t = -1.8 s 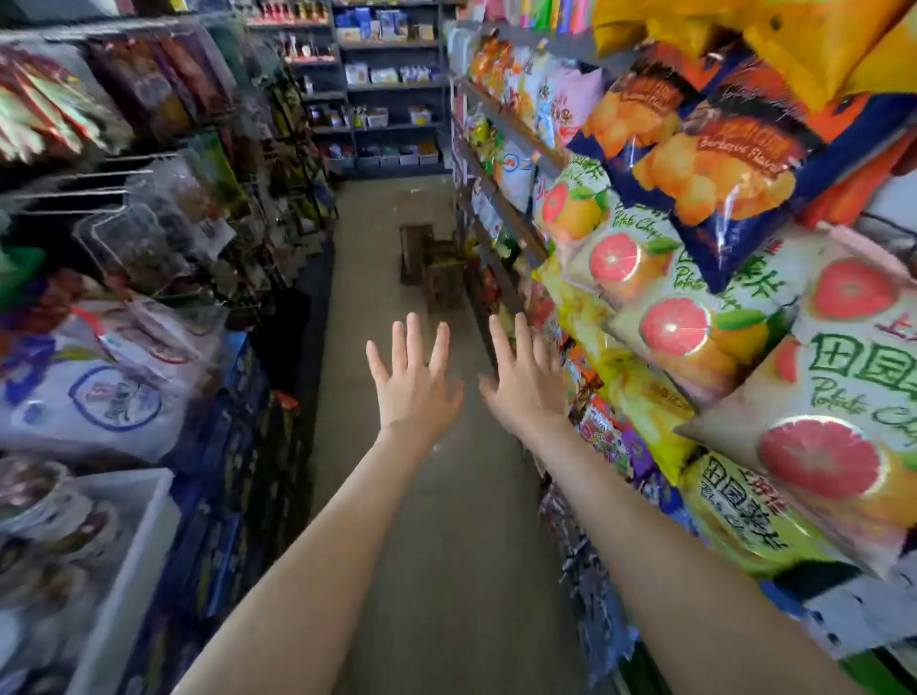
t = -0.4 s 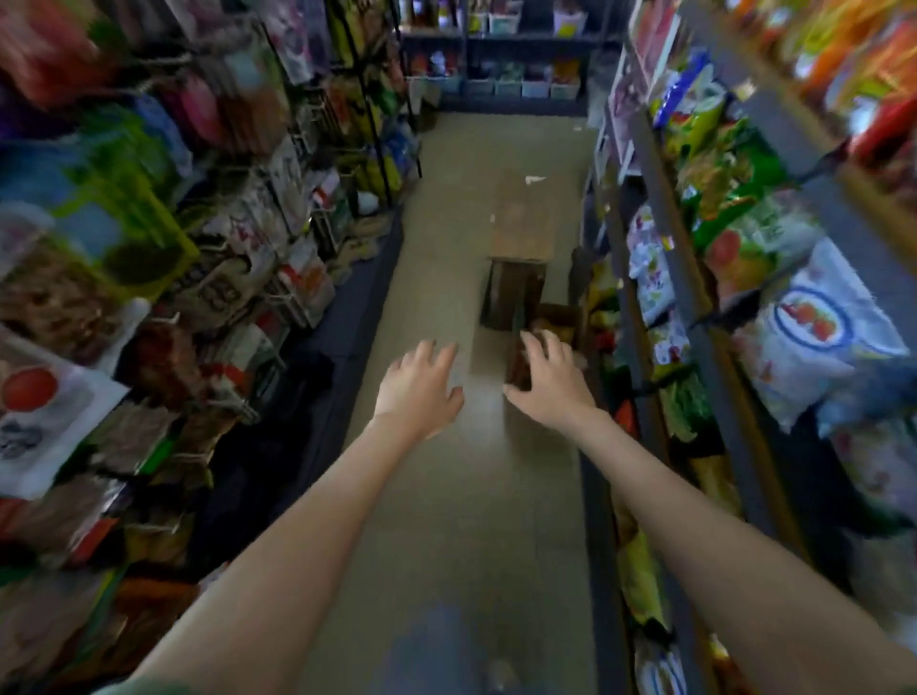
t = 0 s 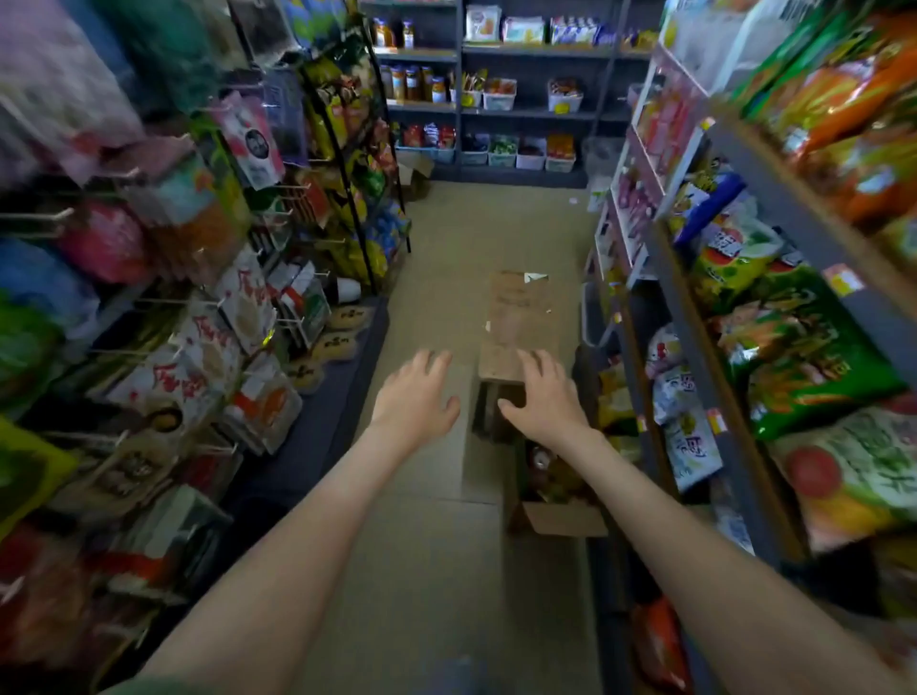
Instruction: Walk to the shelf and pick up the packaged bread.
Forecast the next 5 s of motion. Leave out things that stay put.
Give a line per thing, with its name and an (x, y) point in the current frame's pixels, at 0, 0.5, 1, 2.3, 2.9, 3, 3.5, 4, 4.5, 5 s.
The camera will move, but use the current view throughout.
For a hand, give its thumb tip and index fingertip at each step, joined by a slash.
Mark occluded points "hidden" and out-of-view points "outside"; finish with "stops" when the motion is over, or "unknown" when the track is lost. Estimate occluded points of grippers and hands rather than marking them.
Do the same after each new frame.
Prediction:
clear-wrapped toasted bread packet: hidden hidden hidden hidden (699, 30) (699, 30) (702, 34) (702, 32) (707, 3) outside
left hand: (458, 393)/(444, 347) (437, 210)/(427, 181) (414, 106)/(405, 80) (716, 2)/outside (704, 39)/(748, 22) (710, 39)/(751, 24) (715, 35)/(752, 23) (711, 34)/(720, 37) outside outside
right hand: (497, 395)/(520, 348) (464, 220)/(480, 188) (432, 114)/(447, 88) (732, 6)/outside (698, 30)/(739, 6) (698, 32)/(735, 10) (711, 41)/(712, 31) (711, 38)/(714, 33) (733, 4)/(731, 2) outside

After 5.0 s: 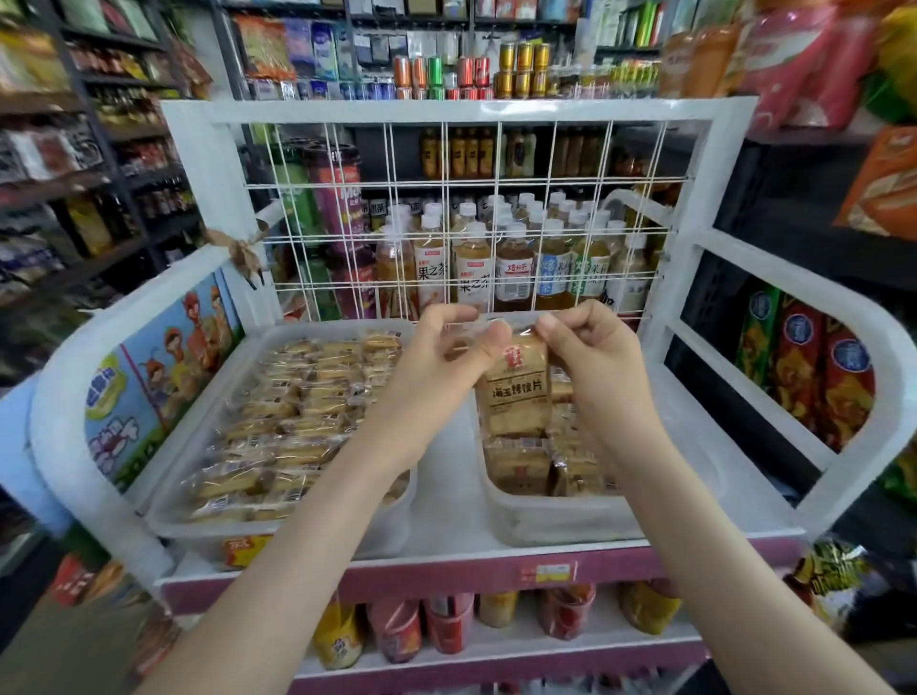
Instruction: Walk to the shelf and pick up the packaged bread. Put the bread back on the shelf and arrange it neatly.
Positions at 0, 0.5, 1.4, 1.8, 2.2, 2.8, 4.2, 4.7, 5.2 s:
clear-wrapped toasted bread packet: (514, 384) (460, 359) (317, 431) (36, 633) outside outside hidden hidden hidden
left hand: (521, 328)/(496, 317) (451, 330)/(469, 315) (332, 422)/(345, 387) outside/(19, 539) outside outside outside/(249, 584) (463, 479)/(455, 412) (510, 451)/(505, 408)
right hand: (537, 318)/(545, 329) (460, 385)/(479, 310) (344, 429)/(351, 390) (51, 667)/(80, 556) outside outside (386, 654)/(401, 567) (523, 449)/(523, 439) (520, 455)/(521, 427)

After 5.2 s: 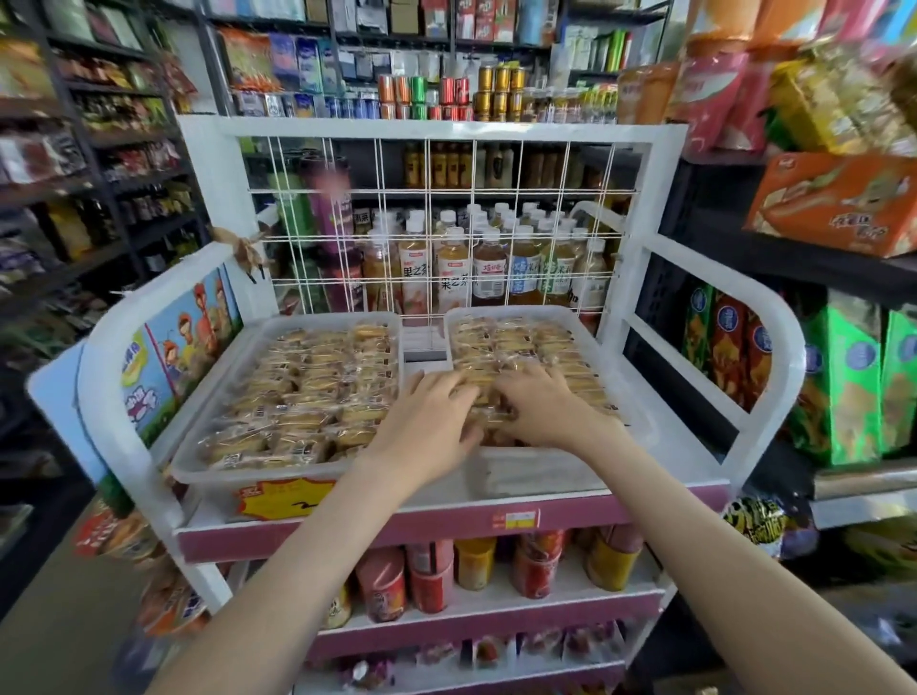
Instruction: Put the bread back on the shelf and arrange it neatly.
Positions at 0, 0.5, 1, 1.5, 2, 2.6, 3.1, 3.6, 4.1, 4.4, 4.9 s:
clear-wrapped toasted bread packet: (491, 417) (507, 351) (477, 378) (461, 388) (450, 377) (450, 385) (465, 378) (434, 370) (451, 381) (456, 392) (451, 390)
left hand: (484, 413)/(480, 381) (474, 366)/(457, 348) (423, 366)/(428, 384) (403, 371)/(407, 385) (395, 363)/(393, 369) (394, 363)/(401, 384) (404, 371)/(401, 383) (472, 362)/(462, 357) (406, 367)/(424, 350) (406, 378)/(423, 362) (400, 378)/(431, 383)
right hand: (493, 423)/(494, 400) (529, 345)/(546, 341) (513, 340)/(482, 366) (503, 358)/(502, 361) (500, 374)/(487, 338) (496, 352)/(492, 375) (516, 342)/(508, 364) (457, 372)/(445, 378) (497, 353)/(500, 347) (505, 370)/(496, 376) (487, 391)/(487, 378)

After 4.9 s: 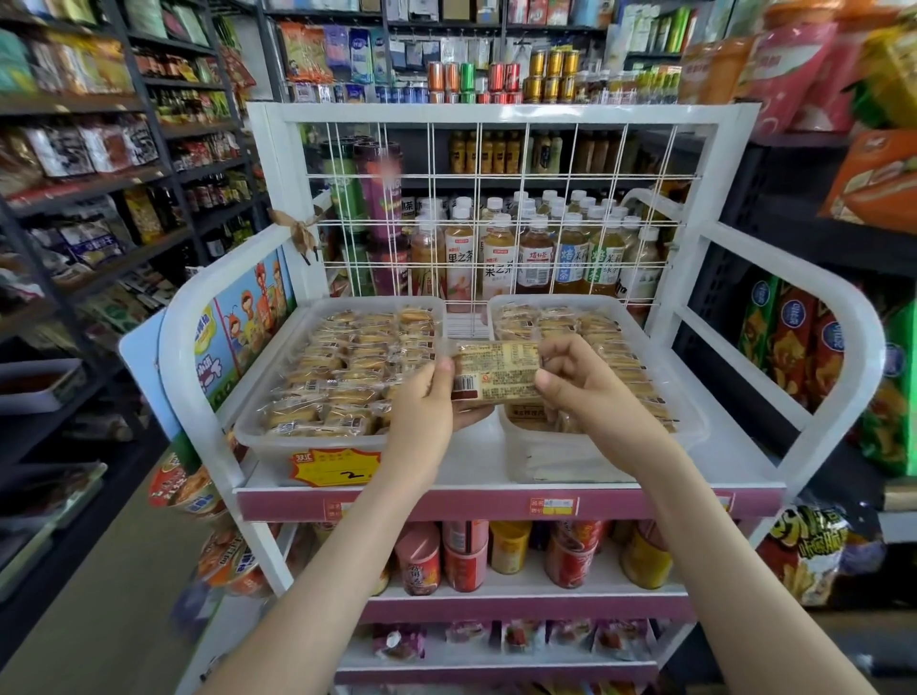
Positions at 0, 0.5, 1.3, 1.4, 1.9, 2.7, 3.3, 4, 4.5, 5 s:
clear-wrapped toasted bread packet: (496, 371) (500, 364) (530, 344) (559, 344) (544, 413) (536, 425) (536, 425) hidden hidden hidden
clear-wrapped toasted bread packet: (527, 414) (527, 414) (527, 414) (527, 414) (527, 414) (527, 414) (543, 397) (517, 353) (331, 419) (100, 519)
left hand: (446, 357)/(476, 364) (448, 347)/(477, 354) (492, 302)/(536, 331) (477, 297)/(515, 318) (536, 445)/(516, 344) (521, 455)/(519, 388) (535, 437)/(522, 390) (444, 351)/(456, 350) (300, 404)/(304, 419) (74, 512)/(74, 532)
right hand: (531, 374)/(532, 361) (550, 381)/(543, 367) (512, 352)/(518, 328) (520, 367)/(524, 340) (537, 419)/(523, 381) (534, 385)/(530, 359) (537, 388)/(534, 371) (531, 333)/(524, 312) (408, 370)/(389, 371) (251, 425)/(244, 453)

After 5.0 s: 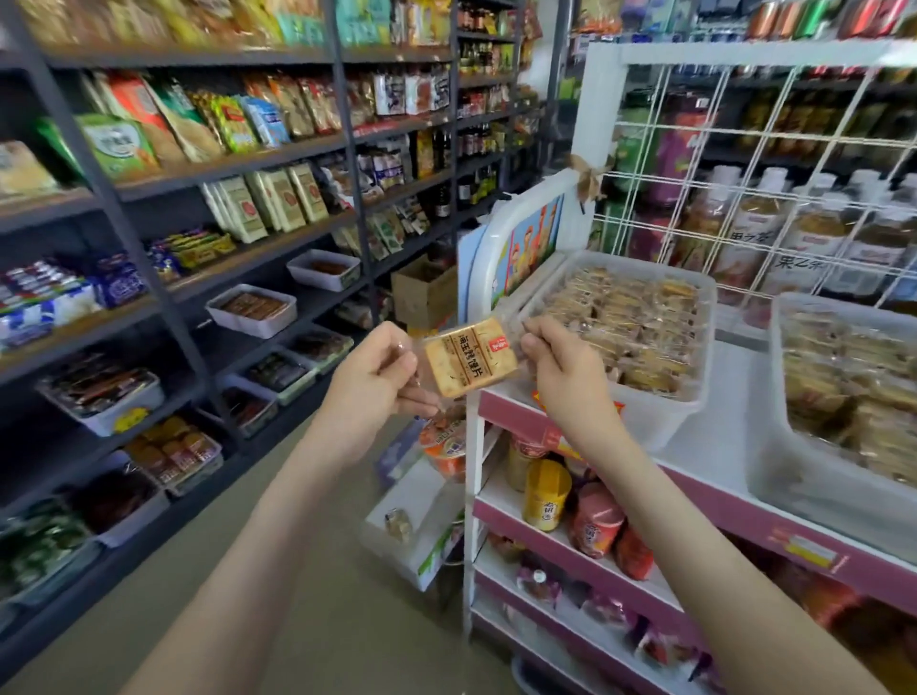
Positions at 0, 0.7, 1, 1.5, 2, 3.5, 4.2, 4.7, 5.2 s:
clear-wrapped toasted bread packet: (470, 357) (381, 351) (380, 342) (358, 367) (396, 364) (859, 399) (828, 429) (821, 432) (821, 432)
clear-wrapped toasted bread packet: hidden hidden hidden hidden hidden hidden hidden (809, 388) outside
left hand: (407, 354)/(409, 367) (348, 401)/(352, 388) (351, 372)/(312, 326) (400, 365)/(371, 336) (385, 364)/(377, 333) (840, 344)/(826, 334) (823, 428)/(813, 347) (821, 432)/(810, 358) (833, 420)/(803, 389)
right hand: (529, 337)/(523, 356) (447, 334)/(439, 353) (442, 322)/(435, 341) (393, 405)/(407, 321) (442, 392)/(425, 331) (843, 399)/(842, 355) (809, 424)/(789, 394) (804, 395)/(816, 372) outside

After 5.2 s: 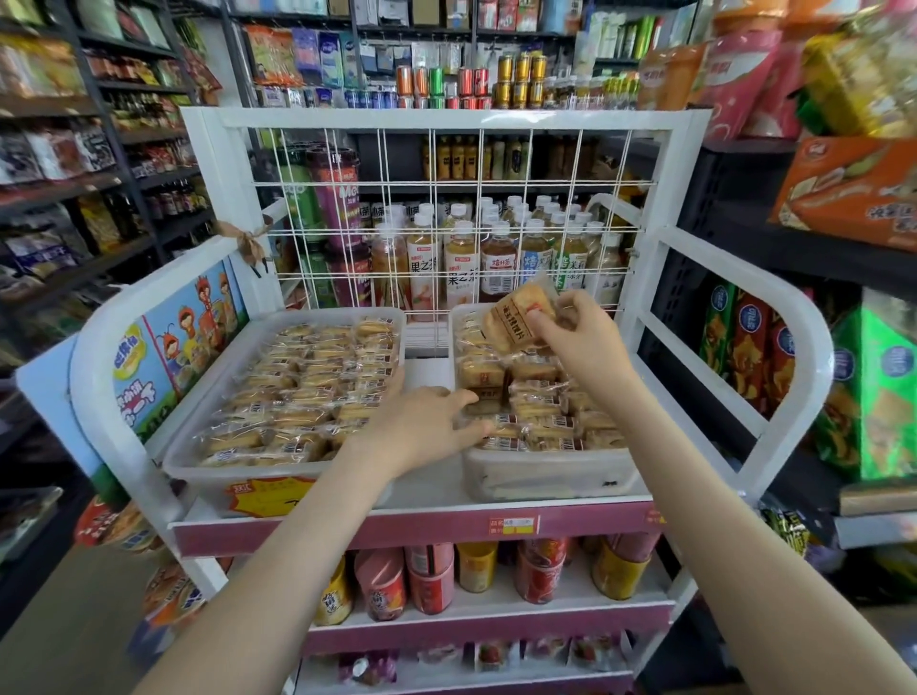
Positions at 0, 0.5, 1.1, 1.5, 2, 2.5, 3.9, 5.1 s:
clear-wrapped toasted bread packet: (519, 317) (494, 355) (261, 454) (225, 465) (318, 406) (379, 371) (501, 349) (486, 377)
left hand: (493, 415)/(479, 391) (477, 444)/(452, 414) (176, 453)/(202, 473) (112, 472)/(140, 505) (236, 402)/(258, 425) (428, 388)/(386, 343) (508, 349)/(485, 307) (497, 420)/(490, 379)
right hand: (532, 307)/(544, 304) (511, 357)/(522, 337) (307, 400)/(300, 431) (280, 399)/(272, 440) (376, 349)/(360, 387) (432, 317)/(423, 322) (490, 399)/(507, 303) (489, 370)/(482, 353)

